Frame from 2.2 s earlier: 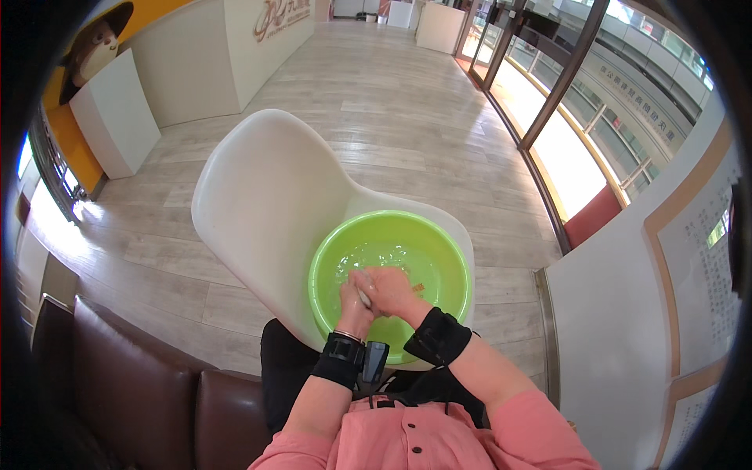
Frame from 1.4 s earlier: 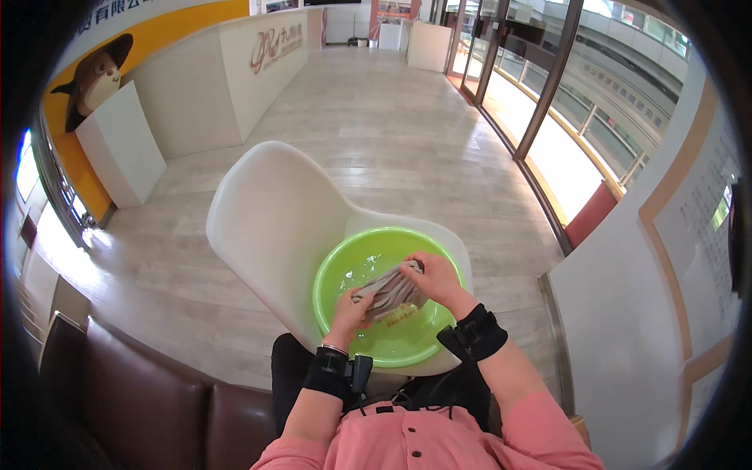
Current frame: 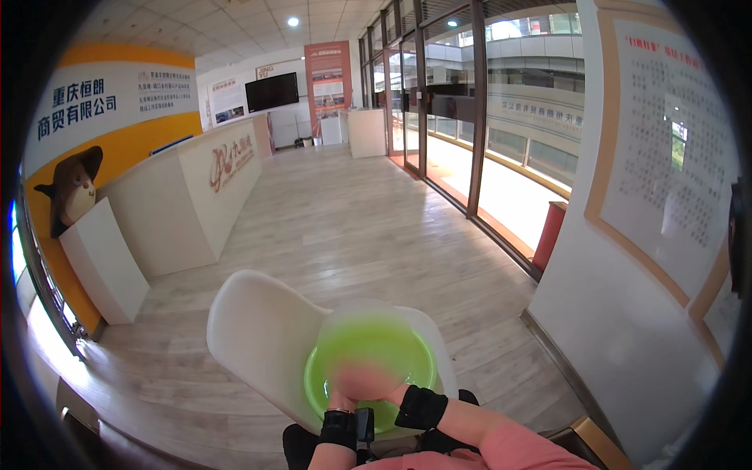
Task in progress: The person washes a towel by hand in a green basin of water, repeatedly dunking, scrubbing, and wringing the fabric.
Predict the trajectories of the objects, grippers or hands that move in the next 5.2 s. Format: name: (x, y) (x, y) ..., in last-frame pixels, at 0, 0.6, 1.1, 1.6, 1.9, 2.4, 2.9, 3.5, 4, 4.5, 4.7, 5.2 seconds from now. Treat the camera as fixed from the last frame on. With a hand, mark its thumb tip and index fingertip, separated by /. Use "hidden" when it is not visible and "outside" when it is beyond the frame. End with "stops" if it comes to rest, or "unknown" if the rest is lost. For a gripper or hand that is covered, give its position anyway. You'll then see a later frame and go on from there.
grey towel: (356, 388) (361, 382) (351, 380) (359, 387) (366, 382) (362, 382) (356, 388) (369, 381) (356, 386) (354, 387) (360, 372) (353, 384)
left hand: (349, 367)/(358, 362) (346, 367)/(360, 370) (355, 368)/(367, 365) (361, 380)/(368, 370) (373, 385)/(366, 371) (375, 378)/(368, 366) (352, 373)/(361, 369) (353, 369)/(368, 363) (349, 372)/(361, 365) (340, 372)/(356, 363) (343, 364)/(359, 355) (346, 375)/(356, 370)
right hand: (347, 378)/(339, 365) (362, 361)/(352, 356) (347, 374)/(355, 373) (356, 380)/(361, 378) (369, 362)/(373, 362) (359, 382)/(354, 370) (348, 378)/(353, 377) (362, 368)/(372, 368) (348, 374)/(357, 373) (346, 373)/(355, 370) (365, 359)/(373, 362) (346, 381)/(354, 375)

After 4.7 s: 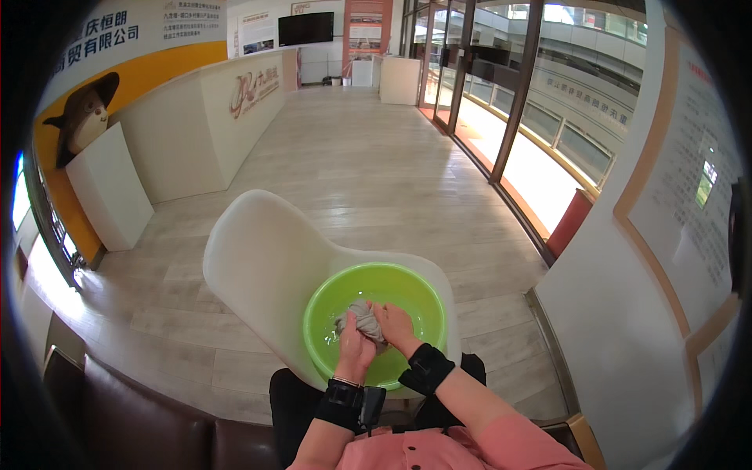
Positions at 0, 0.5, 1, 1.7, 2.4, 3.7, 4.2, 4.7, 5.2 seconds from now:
grey towel: (365, 322) (356, 334) (345, 336) (356, 331) (346, 335) (366, 331) (358, 342) (356, 343) (370, 332)
left hand: (349, 312)/(367, 303) (349, 324)/(360, 319) (352, 319)/(365, 316) (347, 323)/(358, 319) (342, 323)/(354, 317) (357, 314)/(365, 311) (348, 325)/(358, 322) (348, 323)/(361, 324) (355, 321)/(363, 316)
right hand: (372, 309)/(379, 313) (352, 331)/(360, 325) (351, 321)/(358, 323) (352, 327)/(356, 322) (340, 334)/(343, 327) (373, 314)/(380, 319) (356, 328)/(356, 324) (352, 328)/(354, 324) (376, 316)/(379, 310)

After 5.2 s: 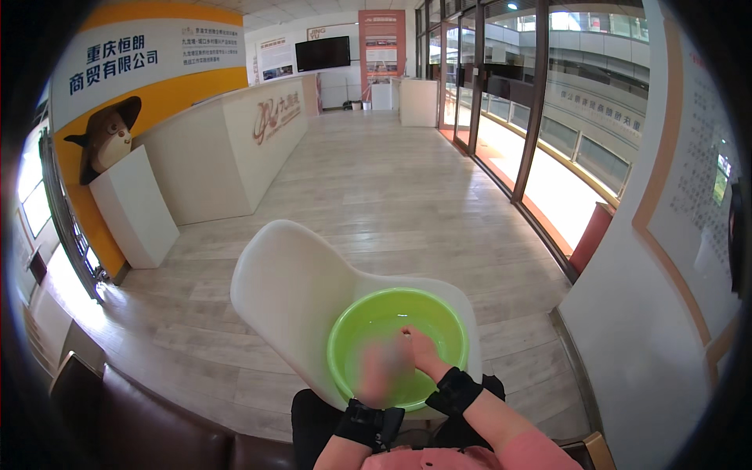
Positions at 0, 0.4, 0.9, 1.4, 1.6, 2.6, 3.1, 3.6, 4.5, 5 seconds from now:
grey towel: (392, 355) (383, 350) (392, 340) (379, 363) (376, 363) (370, 363) (371, 361) (392, 353) (387, 360) (389, 353)
right hand: (398, 339)/(402, 333) (397, 346)/(392, 340) (404, 325)/(408, 318) (369, 369)/(375, 361) (369, 352)/(380, 351) (359, 365)/(362, 355) (369, 364)/(366, 352) (405, 331)/(408, 331) (380, 336)/(386, 341) (394, 340)/(399, 332)

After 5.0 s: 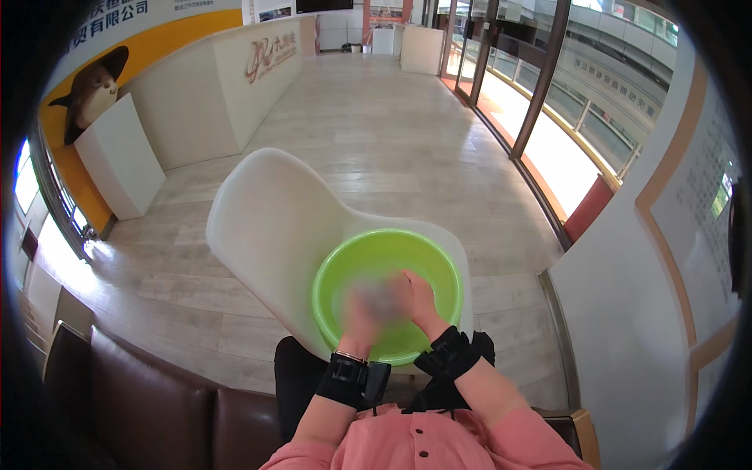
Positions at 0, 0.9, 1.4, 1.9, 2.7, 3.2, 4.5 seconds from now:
grey towel: (380, 300) (377, 311) (366, 313) (361, 309) (363, 307) (374, 309) (369, 309)
right hand: (386, 286)/(391, 277) (371, 292)/(378, 295) (360, 302)/(364, 299) (351, 300)/(357, 303) (357, 297)/(363, 294) (370, 300)/(371, 294) (365, 289)/(369, 293)

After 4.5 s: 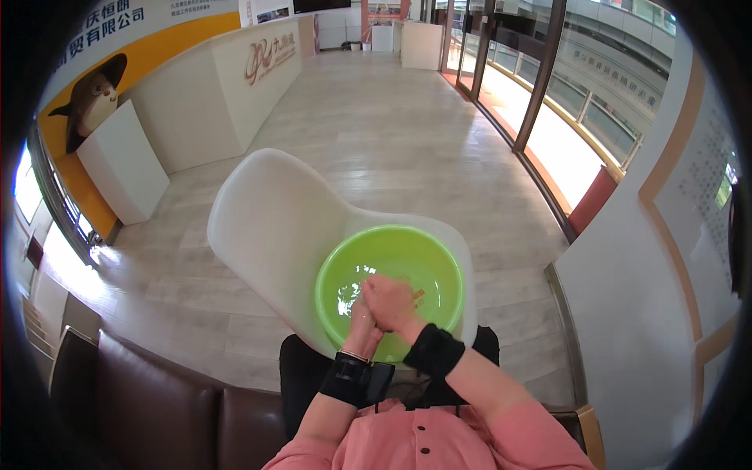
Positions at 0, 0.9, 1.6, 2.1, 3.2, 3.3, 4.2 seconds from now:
grey towel: (370, 305) (378, 308) (380, 296) (374, 291) (387, 295) (387, 291) (379, 301)
left hand: (369, 287)/(383, 285) (368, 282)/(380, 279) (355, 279)/(369, 273) (366, 266)/(380, 273) (386, 298)/(385, 294) (384, 290)/(384, 287) (373, 277)/(387, 275)
right hand: (365, 286)/(369, 290) (367, 283)/(377, 287) (410, 285)/(411, 290) (402, 289)/(394, 296) (396, 268)/(400, 262) (398, 258)/(407, 258) (369, 275)/(379, 281)

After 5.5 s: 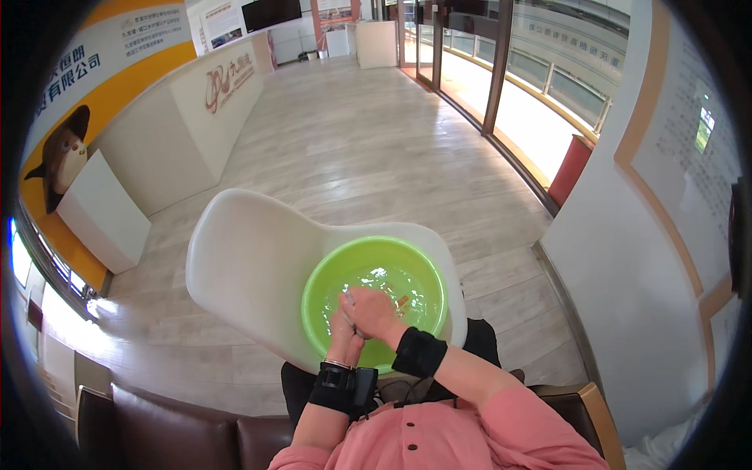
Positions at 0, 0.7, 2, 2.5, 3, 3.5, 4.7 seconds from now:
grey towel: (353, 315) (379, 303) (380, 324) (378, 329) (376, 318) (369, 328) (368, 320)
left hand: (344, 296)/(358, 292) (360, 299)/(361, 303) (367, 294)/(382, 296) (364, 296)/(376, 301) (352, 285)/(370, 290) (357, 295)/(369, 294) (334, 297)/(342, 296)
right hand: (344, 300)/(350, 302) (389, 273)/(395, 283) (364, 292)/(372, 293) (365, 288)/(369, 291) (376, 287)/(382, 286) (353, 302)/(359, 302) (384, 291)/(382, 291)

